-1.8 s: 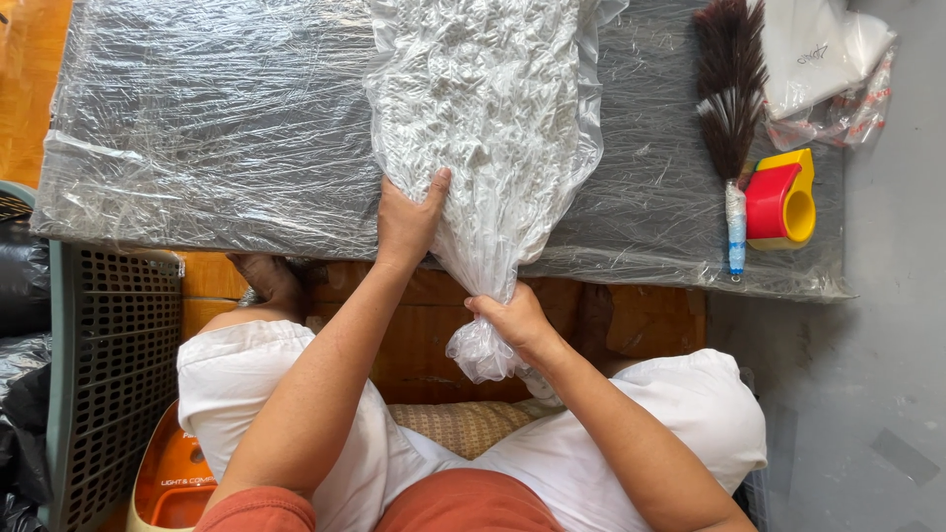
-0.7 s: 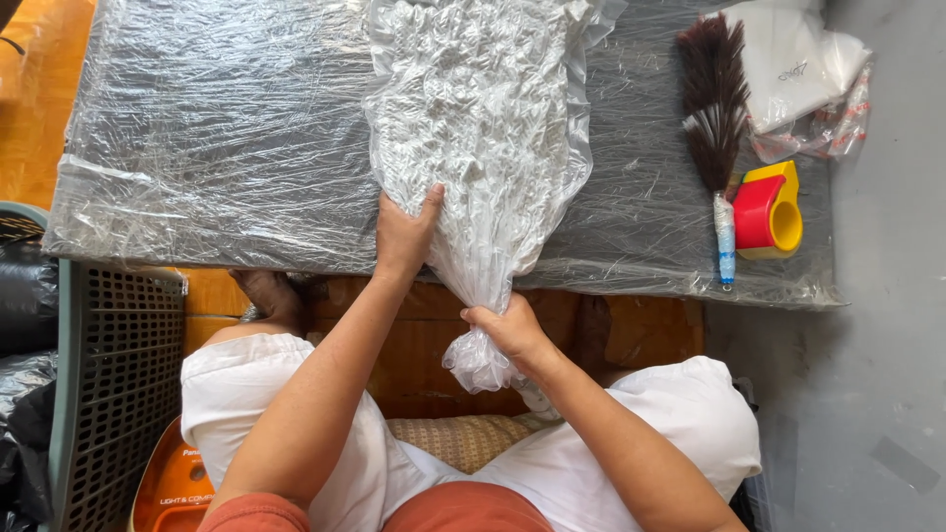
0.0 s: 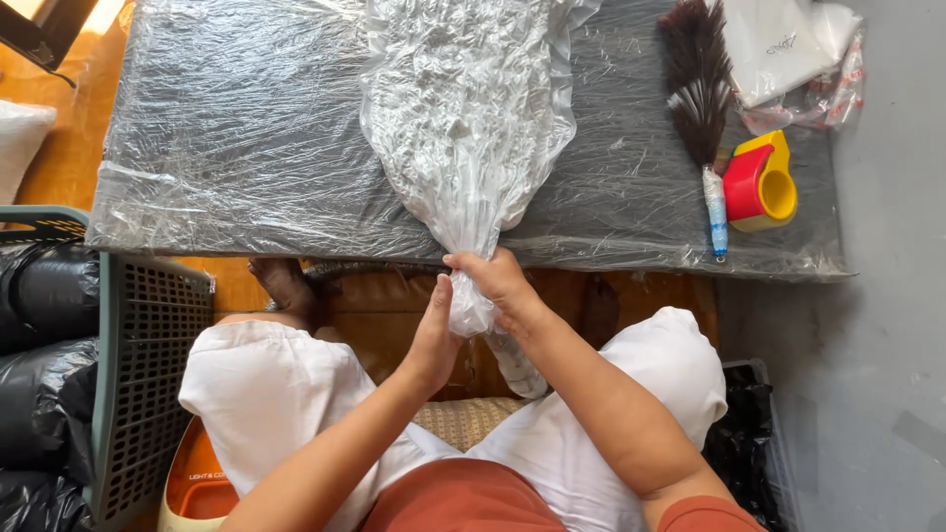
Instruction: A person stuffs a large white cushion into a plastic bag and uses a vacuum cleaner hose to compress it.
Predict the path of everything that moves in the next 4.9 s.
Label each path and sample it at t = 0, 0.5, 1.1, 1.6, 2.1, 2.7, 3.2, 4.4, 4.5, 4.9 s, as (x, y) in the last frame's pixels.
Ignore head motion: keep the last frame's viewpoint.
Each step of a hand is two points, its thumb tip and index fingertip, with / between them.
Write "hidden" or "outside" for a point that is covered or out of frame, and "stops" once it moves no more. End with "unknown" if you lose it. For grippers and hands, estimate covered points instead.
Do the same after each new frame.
white cushion in clear plastic bag: (467, 118) (468, 109) (462, 100) (450, 95) (440, 100) (481, 112) (472, 105) (478, 82) (477, 79) (465, 83)
vacuum hose with grey nozzle: (511, 362) (496, 382) (491, 387) (462, 364) (447, 374) (396, 397) (464, 344) (615, 286) stops
left hand: (439, 272)/(471, 264) (485, 290)/(495, 320) (500, 318)/(496, 352) (490, 335)/(451, 304) (479, 359)/(465, 343) (425, 384)/(424, 386) (441, 320)/(445, 325) (419, 189)/(421, 207) (404, 151)/(402, 177) (474, 111)/(434, 106)
right hand: (448, 261)/(455, 264) (437, 261)/(439, 263) (444, 238)/(446, 250) (442, 215)/(430, 216) (446, 207)/(436, 220) (498, 180)/(498, 183) (499, 229)/(509, 227) (518, 232)/(526, 236) (516, 231)/(525, 237) (492, 239)/(510, 243)

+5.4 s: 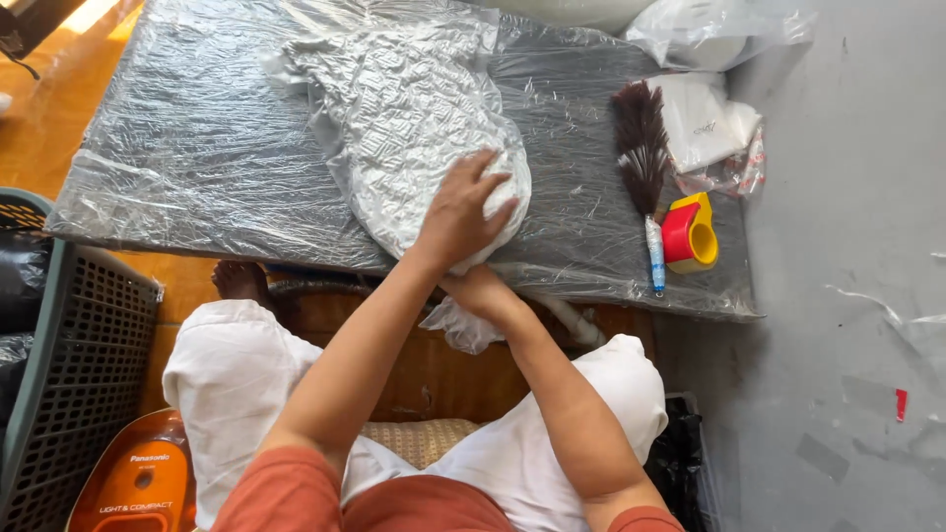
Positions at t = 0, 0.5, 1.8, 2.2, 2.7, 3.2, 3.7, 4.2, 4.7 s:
white cushion in clear plastic bag: (421, 136) (411, 155) (411, 192) (407, 211) (425, 193) (398, 188) (448, 167) (449, 178) (447, 176)
left hand: (503, 198)/(501, 172) (380, 185)/(372, 197) (69, 487)/(53, 503) outside outside (266, 286)/(265, 290) (430, 206)/(400, 211) (449, 284)/(443, 289) (458, 296)/(457, 302)
right hand: (431, 278)/(450, 280) (429, 288)/(445, 278) (443, 303)/(465, 299) (442, 298)/(467, 295) (431, 296)/(457, 297) (432, 301)/(441, 309) (455, 281)/(460, 294) (438, 285)/(448, 297) (457, 302)/(460, 302)

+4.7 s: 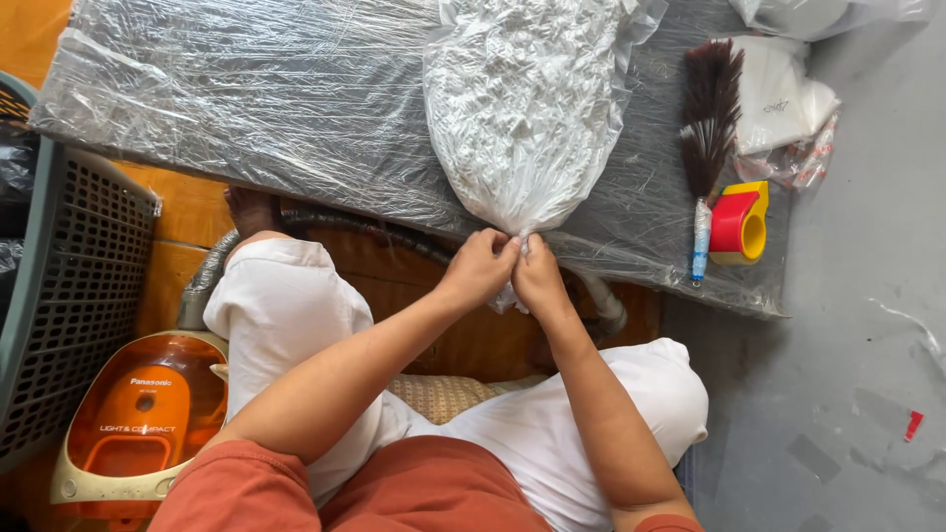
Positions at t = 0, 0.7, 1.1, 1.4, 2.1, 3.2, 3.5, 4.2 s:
white cushion in clear plastic bag: (526, 106) (525, 126) (522, 127) (530, 132) (535, 130) (542, 120) (533, 121) (529, 115)
left hand: (520, 241)/(512, 248) (534, 260)/(519, 253) (518, 258)/(521, 257) (517, 259)/(523, 262) (524, 254)/(517, 249) (532, 241)/(521, 240) (514, 238)/(510, 243) (500, 237)/(509, 249)
right hand: (515, 247)/(512, 248) (540, 266)/(522, 245) (523, 248)/(523, 247) (531, 240)/(515, 249) (524, 255)/(521, 266) (522, 270)/(526, 260) (529, 281)/(524, 249) (735, 219)/(752, 231)

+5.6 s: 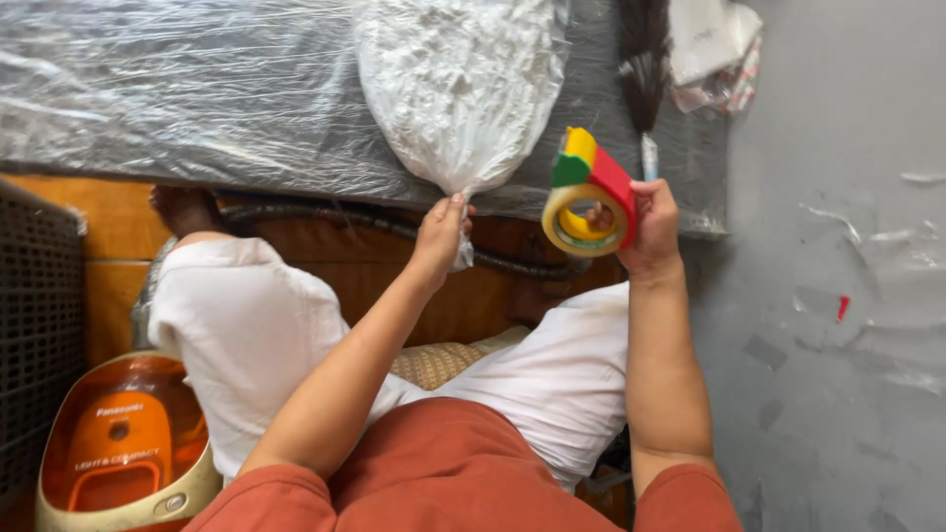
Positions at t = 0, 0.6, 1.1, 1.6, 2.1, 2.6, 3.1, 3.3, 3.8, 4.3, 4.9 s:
white cushion in clear plastic bag: (461, 74) (459, 60) (472, 49) (482, 49) (474, 58) (464, 54) (449, 76) (447, 104) (452, 108) (458, 110) (460, 125)
red and yellow tape dispenser: (590, 199) (685, 177) stops
strip of clear tape: hidden hidden hidden outside outside (757, 276) (706, 256) (610, 229) (489, 231) (481, 230) (483, 240)
left hand: (458, 194)/(475, 212) (448, 202)/(461, 220) (450, 198)/(461, 214) (455, 200)/(467, 217) (452, 201)/(464, 217) (443, 198)/(455, 215) (448, 202)/(459, 218) (450, 209)/(463, 223) (436, 211)/(466, 231) (451, 210)/(470, 233) (453, 230)/(463, 244)
right hand: (644, 180)/(628, 199) (674, 182)/(681, 189) (830, 216)/(834, 216) (930, 268)/(926, 262) (931, 290)/(927, 287) (764, 274)/(764, 276) (729, 258)/(724, 264) (629, 235)/(627, 240) (497, 226)/(501, 232) (495, 225)/(500, 228) (502, 242)/(495, 245)

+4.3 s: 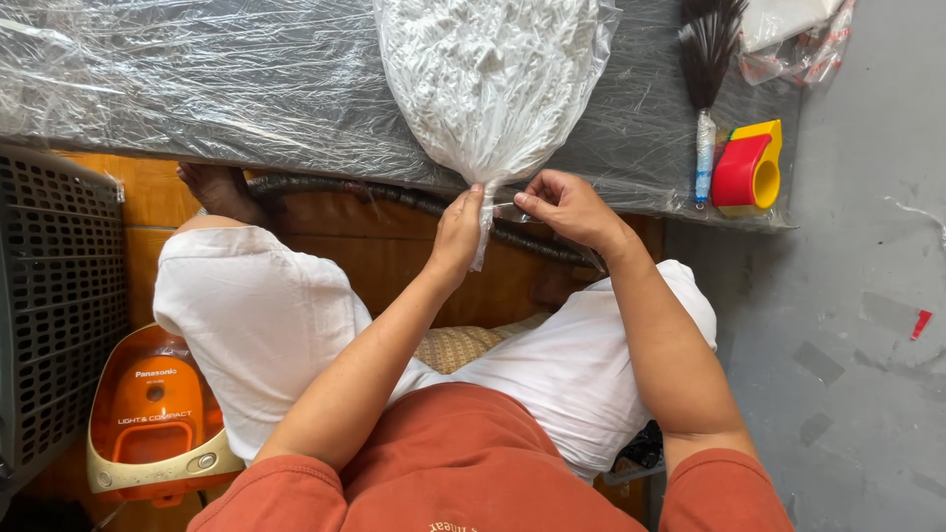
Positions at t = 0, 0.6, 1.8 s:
white cushion in clear plastic bag: (491, 66) (492, 84) (491, 86)
strip of clear tape: (507, 205) (508, 216) (448, 226)
left hand: (476, 182)/(494, 207) (476, 202)/(486, 217) (472, 221)/(481, 228)
right hand: (523, 202)/(527, 205) (528, 221)/(520, 223) (529, 227)/(540, 233)

